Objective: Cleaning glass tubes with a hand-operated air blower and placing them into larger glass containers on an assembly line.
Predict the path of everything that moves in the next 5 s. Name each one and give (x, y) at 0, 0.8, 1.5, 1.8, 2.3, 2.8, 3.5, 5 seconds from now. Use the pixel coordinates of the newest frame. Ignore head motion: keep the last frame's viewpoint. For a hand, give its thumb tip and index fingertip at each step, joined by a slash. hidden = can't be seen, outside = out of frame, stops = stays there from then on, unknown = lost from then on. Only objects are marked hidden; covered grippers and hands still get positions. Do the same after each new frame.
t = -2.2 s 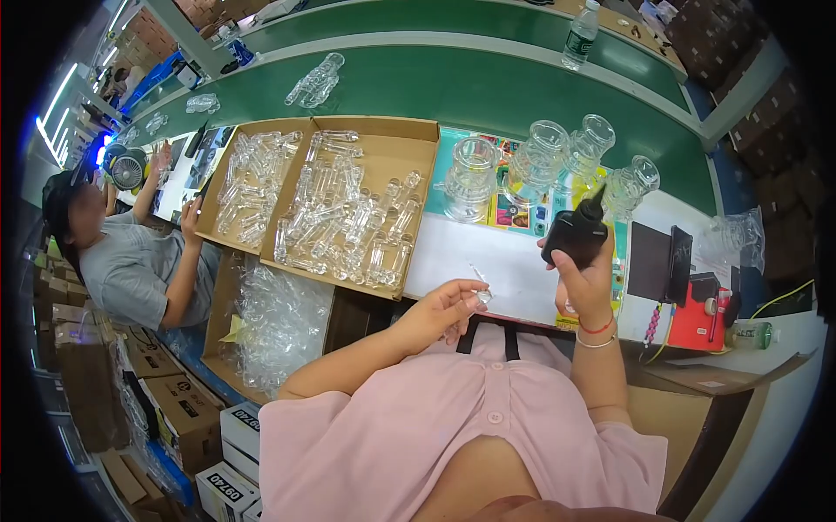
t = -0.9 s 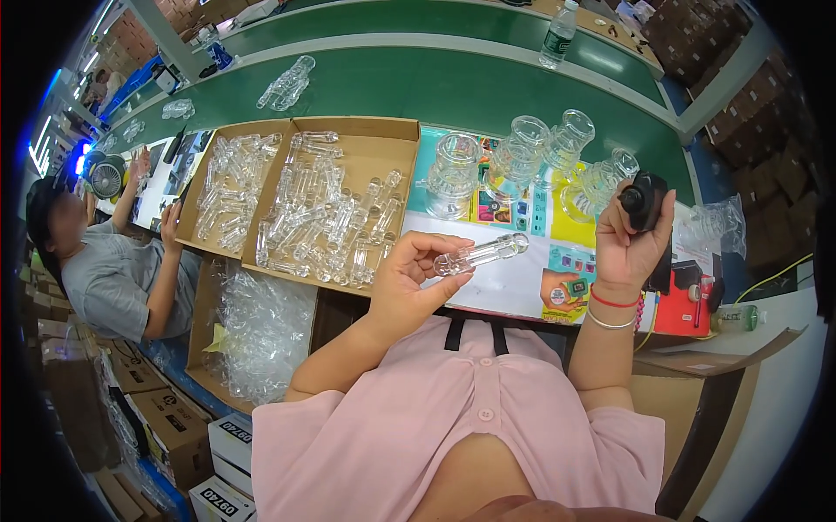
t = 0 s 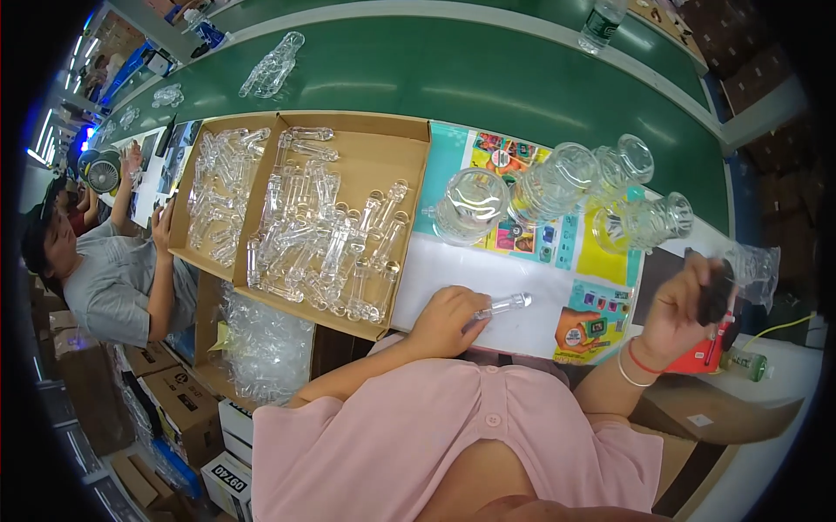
black squeeze bottle with nozzle: (713, 291) (722, 281) (712, 269) (711, 268) (708, 261) (703, 245) (693, 252) (635, 306)
small clear tube with rounded ends: (500, 307) (488, 308) (484, 307) (479, 307) (483, 303) (491, 297) (495, 297) (468, 320)
left hand: (482, 319)/(485, 303) (473, 319)/(474, 300) (470, 317)/(473, 299) (467, 316)/(469, 301) (467, 313)/(472, 299) (474, 309)/(481, 291) (476, 308)/(483, 293) (443, 334)/(444, 302)
right hand: (731, 288)/(718, 265) (723, 273)/(721, 260) (717, 269)/(711, 249) (717, 268)/(710, 246) (717, 265)/(709, 245) (714, 253)/(704, 237) (703, 264)/(693, 245) (678, 297)/(653, 292)

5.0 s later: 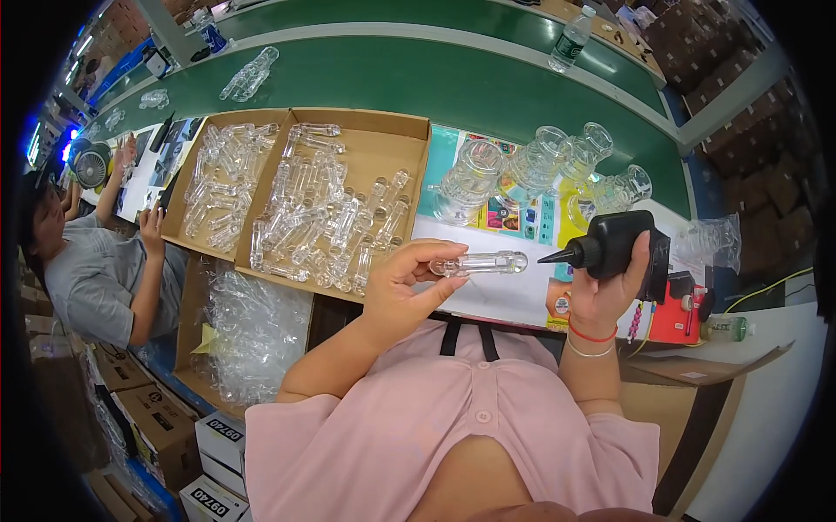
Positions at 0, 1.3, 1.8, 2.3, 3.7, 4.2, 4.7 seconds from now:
black squeeze bottle with nozzle: (614, 244) (616, 313) (616, 313) (615, 327) (589, 380) (616, 283) (600, 235)
small clear tube with rounded ends: (479, 264) (541, 297) (547, 299) (536, 302) (538, 319) (527, 313) (471, 238)
left hand: (457, 279)/(458, 248) (496, 307)/(481, 282) (494, 309)/(481, 287) (486, 304)/(484, 286) (488, 316)/(476, 280) (488, 307)/(472, 270) (465, 250)/(463, 222)
right hand: (647, 231)/(626, 229) (647, 334)/(631, 272) (649, 331)/(631, 268) (634, 351)/(635, 283) (572, 421)/(617, 372) (658, 278)/(616, 253) (622, 227)/(600, 215)

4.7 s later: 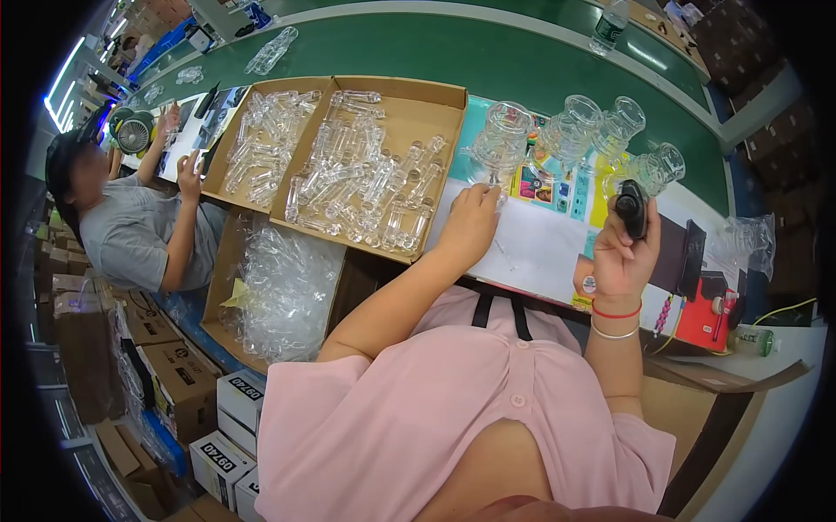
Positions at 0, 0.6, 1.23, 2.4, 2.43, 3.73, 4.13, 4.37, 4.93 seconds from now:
black squeeze bottle with nozzle: (631, 210) (640, 213) (636, 213) (646, 244) (646, 246) (639, 281) (629, 307) (611, 319) (614, 344)
small clear tube with rounded ends: (500, 198) (481, 207) stops
small clear tube with rounded ends: hidden hidden (415, 176) (534, 223) (536, 226) (543, 231) (540, 229) (531, 227) (542, 254)
left hand: (499, 218)/(497, 189) (405, 197)/(391, 178) (403, 181)/(395, 161) (511, 256)/(502, 222) (511, 256)/(499, 220) (507, 262)/(501, 237) (503, 258)/(504, 236) (501, 256)/(503, 232) (508, 273)/(497, 229)
right hand: (654, 204)/(631, 189) (660, 208)/(636, 196) (657, 206)/(636, 194) (686, 235)/(653, 211) (687, 239)/(653, 214) (674, 294)/(648, 246) (626, 346)/(650, 272) (589, 377)/(634, 296) (595, 388)/(641, 329)

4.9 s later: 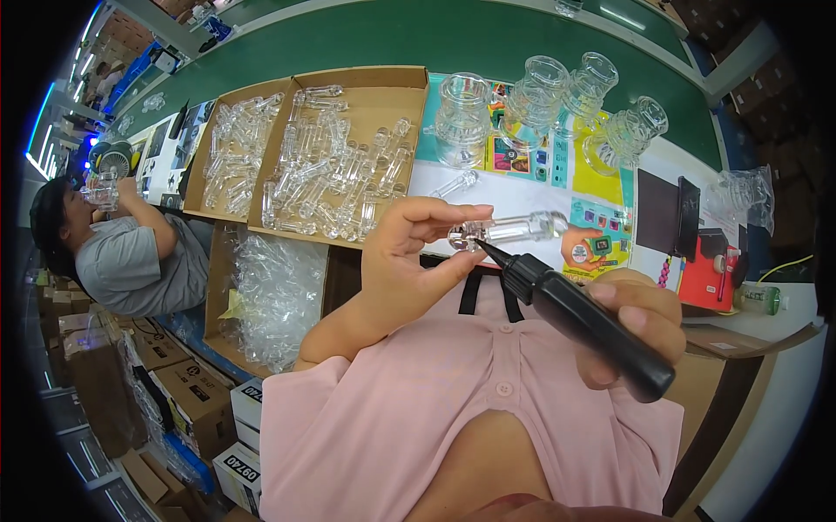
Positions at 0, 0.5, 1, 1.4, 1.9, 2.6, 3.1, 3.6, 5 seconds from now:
black squeeze bottle with nozzle: (592, 328) (616, 308) (609, 318) (592, 331) (618, 307) (721, 182) (672, 170) stops
small clear tube with rounded ends: (509, 231) (520, 254) (519, 253) (510, 242) (502, 220) (486, 220) (482, 222) (502, 218) (549, 216)
large clear hollow body: (462, 120) (462, 120) (462, 120) (462, 120) (462, 120) (462, 120) (462, 120) (462, 120) (485, 164)
left hand: (476, 255)/(456, 210) (481, 279)/(462, 229) (481, 278)/(462, 229) (480, 268)/(455, 223) (479, 254)/(457, 221) (462, 230)/(447, 189) (464, 201)/(469, 168) (492, 193)/(499, 189) (476, 251)/(453, 147)
right hand: (577, 376)/(623, 309) (627, 380)/(649, 275) (618, 382)/(646, 286) (583, 384)/(631, 331) (616, 363)/(665, 276) (723, 185)/(721, 168) (659, 161)/(680, 163) (616, 209)/(613, 161) (563, 227)/(569, 177)

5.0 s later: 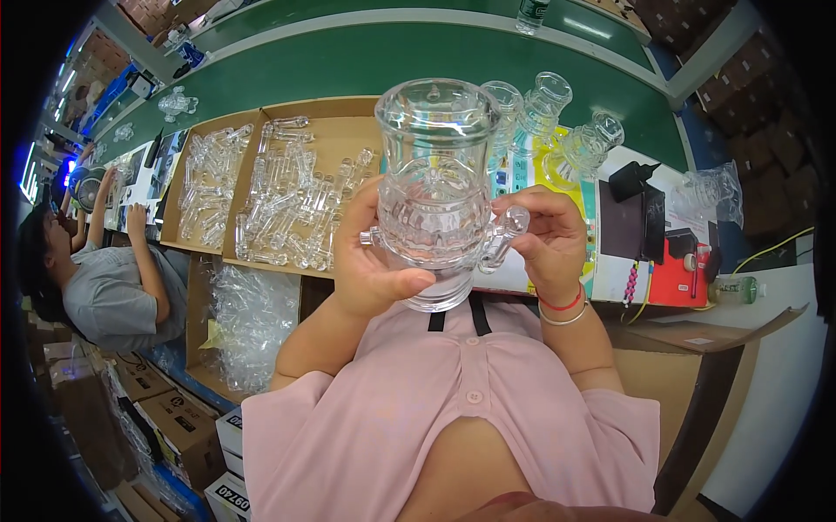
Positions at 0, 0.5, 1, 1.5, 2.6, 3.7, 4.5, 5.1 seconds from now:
small clear tube with rounded ends: (416, 214) (416, 214) (416, 214) hidden (413, 217) (465, 255) (477, 244) (487, 235)
small clear tube with rounded ends: (502, 239) (482, 251) (474, 258) (467, 264) (327, 265) hidden hidden (388, 284)
large clear hollow body: (435, 196) (424, 201) (463, 299) (437, 224) (327, 250) (385, 239) (448, 390) (416, 216)
left hand: (429, 278)/(408, 180) (420, 272)/(400, 174) (426, 350)/(443, 247) (440, 292)/(441, 209) (302, 277)/(320, 216) (387, 293)/(367, 209) (423, 391)/(454, 357) (394, 231)/(402, 179)
right hand: (515, 248)/(521, 200) (484, 262)/(501, 214) (538, 251)/(449, 222) (476, 182)/(444, 178) (440, 238)/(435, 196) (468, 262)/(461, 222) (491, 378)/(425, 339) (538, 172)/(490, 152)

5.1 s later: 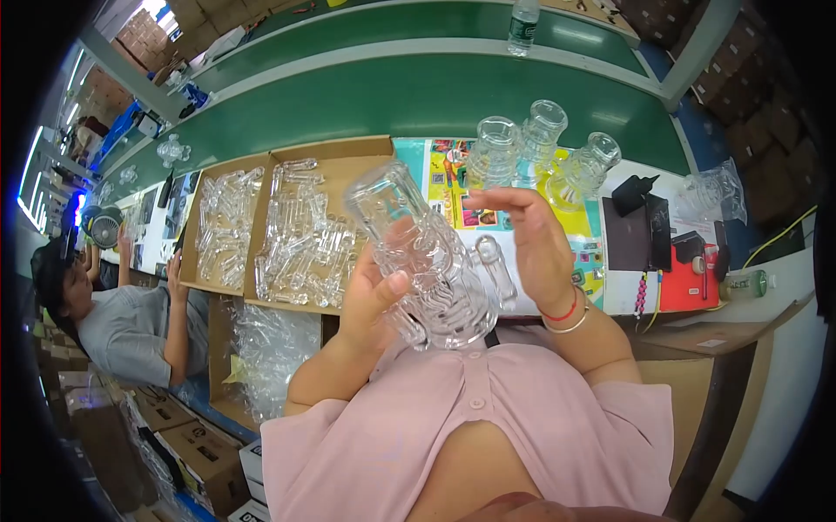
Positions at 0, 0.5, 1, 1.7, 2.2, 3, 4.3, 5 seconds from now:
small clear tube with rounded ends: (495, 268) (476, 258) (474, 264) (423, 95) (397, 94) stops
small clear tube with rounded ends: (405, 324) (398, 316) (392, 309) (356, 91) (352, 102) stops
large clear hollow body: (426, 258) (434, 315) (416, 252) (391, 74) (376, 90) stops
large clear hollow body: (539, 134) (539, 134) (539, 134) (539, 134) (539, 134) (539, 134) (539, 134) (545, 212)
clear plastic bag: hidden hidden hidden hidden hidden hidden (496, 275) (362, 353)
left hand: (407, 277)/(410, 222) (441, 335)/(410, 259) (399, 291)/(401, 220) (374, 91)/(374, 98) (360, 99)/(346, 94) (232, 379)/(231, 383) (479, 278)/(477, 272) (284, 356)/(305, 351)
right hand: (536, 208)/(490, 192) (490, 267)/(484, 244) (464, 297)/(449, 253) (675, 208)/(692, 207) (656, 208)/(675, 204) (663, 187)/(677, 190) (550, 114)/(561, 82) (541, 223)/(532, 163)

